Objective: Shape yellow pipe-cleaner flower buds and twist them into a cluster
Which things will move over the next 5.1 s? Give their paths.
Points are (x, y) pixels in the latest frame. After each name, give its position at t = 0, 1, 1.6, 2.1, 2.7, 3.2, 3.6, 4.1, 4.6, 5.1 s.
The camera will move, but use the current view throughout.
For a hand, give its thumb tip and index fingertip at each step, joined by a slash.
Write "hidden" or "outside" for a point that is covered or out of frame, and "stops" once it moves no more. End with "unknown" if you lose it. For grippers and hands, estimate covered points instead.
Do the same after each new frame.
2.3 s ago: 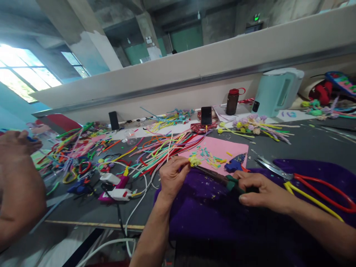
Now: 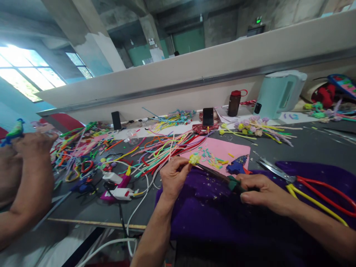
yellow pipe-cleaner flower: (194, 159) (177, 153) outside (208, 241) (210, 237) (209, 236) (211, 238) (211, 237) (208, 232) (210, 232)
green-handled pliers: (232, 183) (235, 184) (286, 251) outside outside outside outside outside outside outside
left hand: (191, 164)/(191, 163) (181, 158)/(179, 157) outside (214, 264)/(209, 260) (217, 255)/(208, 254) (212, 248)/(209, 249) (213, 250)/(211, 250) (211, 247)/(211, 249) (208, 242)/(209, 243) (209, 242)/(209, 243)
right hand: (240, 197)/(255, 203) (251, 205)/(253, 206) outside outside outside outside outside outside outside outside

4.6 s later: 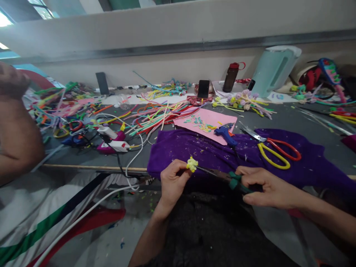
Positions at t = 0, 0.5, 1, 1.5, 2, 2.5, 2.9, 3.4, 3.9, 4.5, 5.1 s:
yellow pipe-cleaner flower: (192, 164) (193, 165) (193, 166) (193, 167) (193, 167) (193, 167) (192, 166) (192, 167) (191, 165) (183, 163) (186, 167)
green-handled pliers: (233, 180) (233, 180) (234, 180) (233, 180) (232, 180) (232, 180) (231, 180) (231, 184) (230, 181) (232, 189) (230, 189)
right hand: (245, 199)/(258, 198) (245, 199)/(257, 200) (245, 199)/(255, 199) (247, 199)/(255, 199) (245, 199)/(252, 197) (244, 199)/(250, 196) (243, 197)/(248, 196) (243, 203)/(256, 201) (242, 198)/(250, 198) (246, 210)/(255, 207) (242, 211)/(252, 209)

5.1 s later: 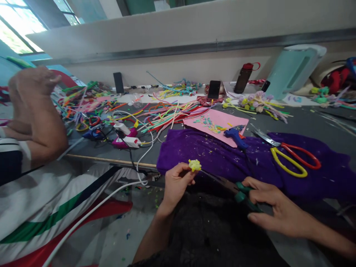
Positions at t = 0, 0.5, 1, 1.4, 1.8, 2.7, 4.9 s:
green-handled pliers: (240, 192) (239, 190) (239, 189) (238, 190) (239, 190) (248, 194) hidden
right hand: (252, 216)/(263, 214) (252, 213)/(262, 212) (252, 212)/(262, 212) (250, 212)/(262, 212) (253, 210)/(266, 212) (264, 223)/(278, 219) unknown

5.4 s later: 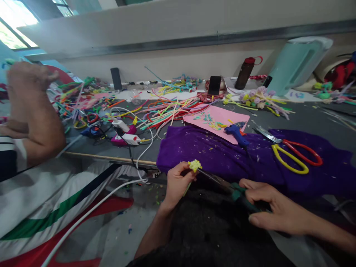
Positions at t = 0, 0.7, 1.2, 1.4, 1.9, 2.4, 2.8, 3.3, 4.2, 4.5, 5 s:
green-handled pliers: (236, 191) (235, 190) (235, 192) (235, 192) (235, 191) (240, 199) (235, 195) (233, 192) (234, 194) (233, 194) hidden
right hand: (250, 220)/(265, 215) (248, 216)/(263, 214) (246, 214)/(260, 214) (251, 213)/(257, 216) (250, 205)/(254, 214) (256, 225)/(267, 222) (247, 222)/(258, 218) (243, 216)/(255, 215) (247, 212)/(257, 217) (247, 208)/(254, 217) unknown

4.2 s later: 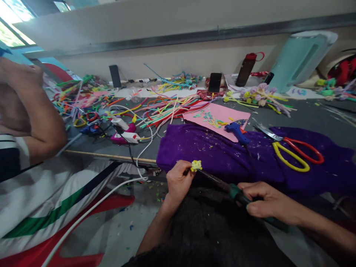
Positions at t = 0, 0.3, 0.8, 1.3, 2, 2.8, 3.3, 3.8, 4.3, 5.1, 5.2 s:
yellow pipe-cleaner flower: (196, 165) (195, 167) (191, 164) (186, 164) (189, 165) (182, 162) (187, 163) (190, 165) stops
green-handled pliers: (234, 192) (233, 192) hidden hidden (222, 180) (227, 196) (224, 191) (225, 189) (225, 190) (226, 186) (227, 185)

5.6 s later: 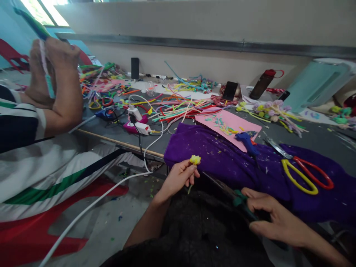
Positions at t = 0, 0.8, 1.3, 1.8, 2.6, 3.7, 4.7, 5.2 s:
yellow pipe-cleaner flower: (195, 160) (200, 163) (201, 164) (201, 164) (202, 162) (202, 162) (198, 160) (193, 158)
green-handled pliers: (238, 198) (232, 194) (231, 194) (230, 193) (233, 189) (233, 194) (235, 196) (234, 203)
left hand: (196, 166)/(199, 171) (199, 171)/(200, 172) (200, 171)/(201, 173) (200, 171)/(201, 173) (201, 169)/(201, 173) (202, 169)/(203, 172) (199, 166)/(199, 168) (194, 163)/(197, 164)
right hand: (249, 225)/(260, 224) (240, 220)/(251, 219) (238, 217)/(251, 217) (238, 217)/(251, 219) (242, 211)/(252, 214) (243, 213)/(250, 218) (248, 219)/(252, 223) (245, 229)/(252, 232)

